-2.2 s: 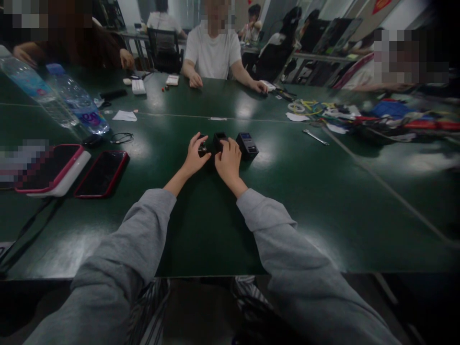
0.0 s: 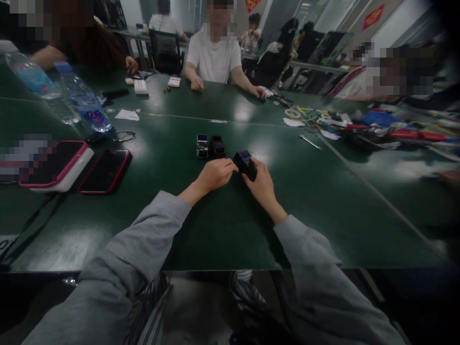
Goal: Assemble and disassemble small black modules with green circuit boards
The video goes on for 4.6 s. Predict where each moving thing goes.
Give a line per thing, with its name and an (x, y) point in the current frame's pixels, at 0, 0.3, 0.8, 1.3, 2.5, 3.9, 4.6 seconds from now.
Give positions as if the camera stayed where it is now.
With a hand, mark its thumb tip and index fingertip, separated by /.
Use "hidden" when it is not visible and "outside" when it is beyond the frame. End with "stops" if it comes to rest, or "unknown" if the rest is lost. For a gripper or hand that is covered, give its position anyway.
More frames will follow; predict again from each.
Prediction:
black module casing: (245, 165) (251, 183) (247, 186) (245, 177) (249, 141) (236, 147) (234, 148)
left hand: (232, 170)/(237, 174) (242, 168)/(242, 166) (243, 173)/(240, 168) (231, 161)/(233, 159) (215, 151)/(227, 158) stops
right hand: (245, 175)/(251, 159) (253, 194)/(253, 176) (249, 196)/(249, 174) (240, 187)/(251, 167) (246, 148)/(256, 136) (237, 148)/(238, 141) (239, 148)/(237, 142)

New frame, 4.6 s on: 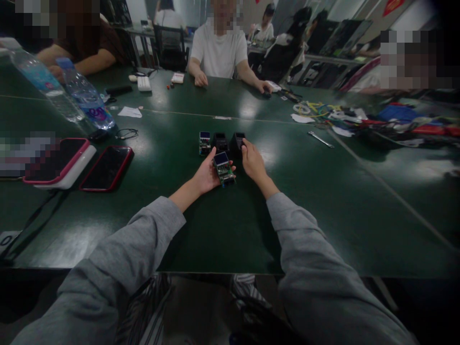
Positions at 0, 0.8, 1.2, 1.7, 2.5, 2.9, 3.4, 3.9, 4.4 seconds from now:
green circuit board with small screen: (224, 169) (224, 168) (224, 168) (219, 167) (273, 138) (260, 143) stops
right hand: (243, 145)/(241, 139) (244, 144)/(241, 139) (253, 143)/(249, 135) (215, 174)/(216, 155) (267, 144)/(276, 129) (258, 148)/(261, 135) (267, 142)/(270, 132) (225, 153)/(223, 138) (220, 158)/(216, 144)

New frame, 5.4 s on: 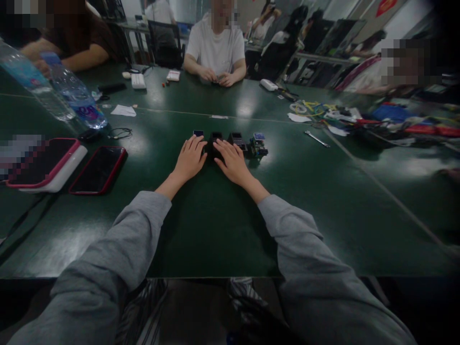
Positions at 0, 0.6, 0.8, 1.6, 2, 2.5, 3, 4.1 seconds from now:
left hand: (205, 154)/(208, 144) (205, 154)/(207, 143) (205, 154)/(208, 143) (205, 154)/(208, 142) (208, 152)/(204, 135) (205, 154)/(203, 136) (206, 154)/(203, 138) (188, 136)/(188, 136)

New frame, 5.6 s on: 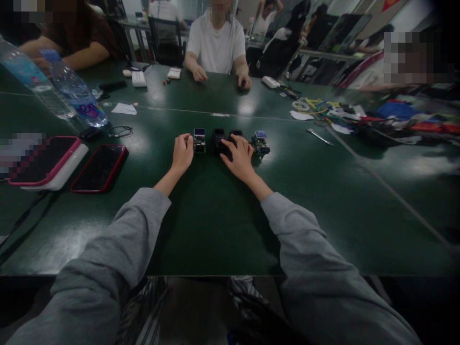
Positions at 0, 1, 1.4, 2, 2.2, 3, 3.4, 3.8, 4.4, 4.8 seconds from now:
left hand: (190, 135)/(191, 136) (190, 136)/(192, 136) (190, 136)/(192, 137) (184, 148)/(185, 142) stops
right hand: (223, 155)/(222, 141) (259, 145)/(266, 139) (257, 150)/(260, 140) (255, 149)/(260, 139) (254, 151)/(259, 139) (254, 153)/(258, 140) (254, 153)/(258, 140) (254, 153)/(258, 141) (255, 152)/(258, 144) (258, 152)/(265, 150)

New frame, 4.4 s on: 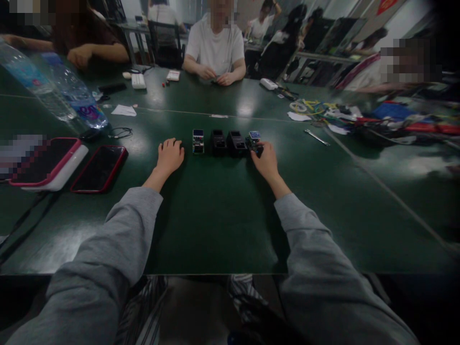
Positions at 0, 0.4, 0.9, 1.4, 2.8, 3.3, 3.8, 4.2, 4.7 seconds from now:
black module casing: (236, 143) (236, 143) (236, 143) (236, 143) hidden hidden hidden (206, 172) (198, 164)
green circuit board with small screen: (254, 143) (260, 146) (319, 180) (426, 241) (426, 241) (426, 241) hidden hidden hidden

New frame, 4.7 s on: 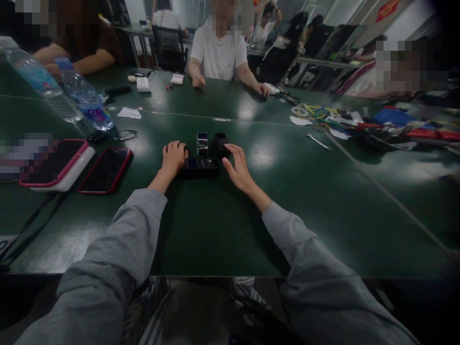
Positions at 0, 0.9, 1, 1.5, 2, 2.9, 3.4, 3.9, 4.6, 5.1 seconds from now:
green circuit board with small screen: (202, 144) (202, 144) (202, 144) (202, 144) (202, 144) (202, 144) (202, 144) (202, 144) (205, 145) (213, 148)
black module casing: (221, 144) (223, 148) (223, 148) (228, 151) (231, 152) (232, 153) (287, 177) (443, 245) stops
left hand: (186, 150)/(186, 145) (186, 150)/(186, 145) (186, 150)/(186, 145) (186, 151)/(185, 145) (186, 150)/(186, 145) (186, 150)/(186, 145) (186, 151)/(186, 145) (186, 151)/(187, 145) (190, 154)/(199, 154) (191, 153)/(197, 152)
right hand: (223, 160)/(223, 145) (227, 160)/(225, 151) (228, 160)/(227, 152) (238, 154)/(238, 150) (233, 157)/(237, 148) (231, 158)/(237, 149) unknown

